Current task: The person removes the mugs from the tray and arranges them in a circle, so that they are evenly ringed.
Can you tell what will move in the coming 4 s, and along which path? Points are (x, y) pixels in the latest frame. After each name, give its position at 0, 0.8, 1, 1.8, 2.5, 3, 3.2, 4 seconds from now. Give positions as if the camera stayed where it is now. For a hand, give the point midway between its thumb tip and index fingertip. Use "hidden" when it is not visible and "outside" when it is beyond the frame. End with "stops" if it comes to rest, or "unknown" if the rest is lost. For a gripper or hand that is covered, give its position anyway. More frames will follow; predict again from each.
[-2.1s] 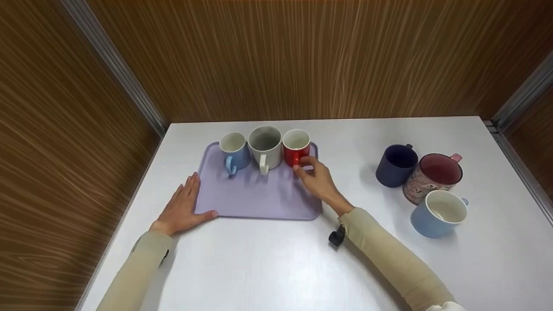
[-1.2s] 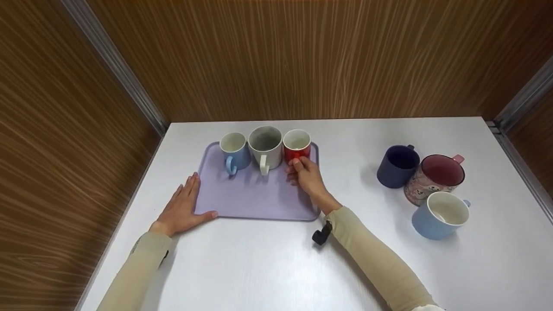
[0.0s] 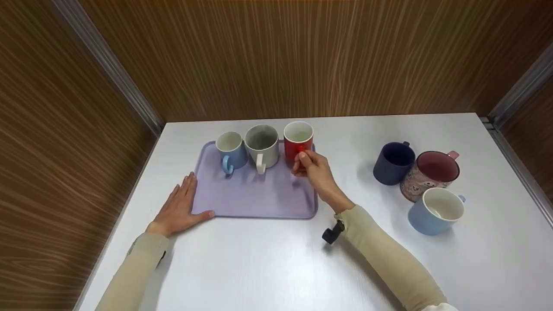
red mug: (298, 141) (324, 144) (329, 147) (351, 164) (360, 171) (366, 171) stops
right hand: (302, 156) (328, 161) (333, 163) (367, 179) (378, 187) (385, 187) (385, 187) (382, 182)

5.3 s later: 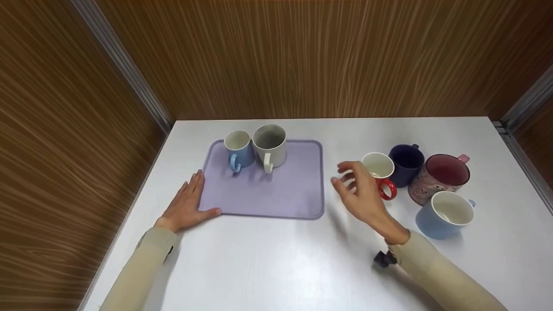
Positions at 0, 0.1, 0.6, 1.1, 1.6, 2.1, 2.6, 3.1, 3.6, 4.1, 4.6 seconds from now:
large white mug: (270, 146) (270, 146) (270, 146) (270, 146) (270, 145) (269, 146) (275, 144) (285, 148) (305, 155) (324, 169) (340, 183)
right hand: (340, 172) (330, 170) (296, 163) (274, 163) (266, 160) (271, 162) (281, 162) (300, 167) (323, 176) (350, 191) (371, 203)

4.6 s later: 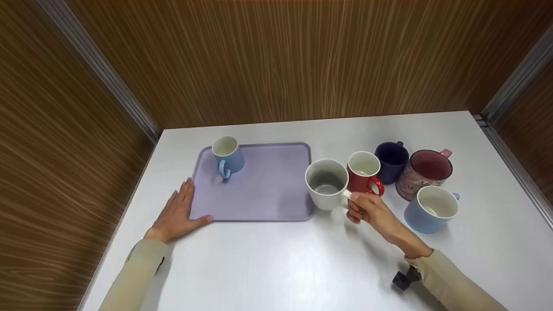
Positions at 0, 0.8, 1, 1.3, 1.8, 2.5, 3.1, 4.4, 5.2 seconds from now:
large white mug: (327, 184) (356, 197) (362, 198) (367, 199) (368, 199) (364, 195) stops
right hand: (359, 202) (389, 215) (396, 216) (400, 218) (394, 209) (391, 198) (330, 184) (232, 171) (248, 176)

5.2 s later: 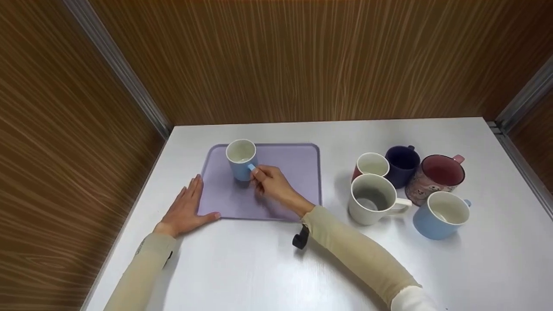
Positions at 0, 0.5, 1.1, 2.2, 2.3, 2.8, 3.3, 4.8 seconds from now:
small light blue mug: (242, 160) (256, 166) (278, 179) (331, 210) (335, 213) (361, 229) (392, 233) (405, 228)
right hand: (257, 174) (275, 182) (301, 196) (363, 226) (368, 229) (398, 240) (430, 245) (433, 236)

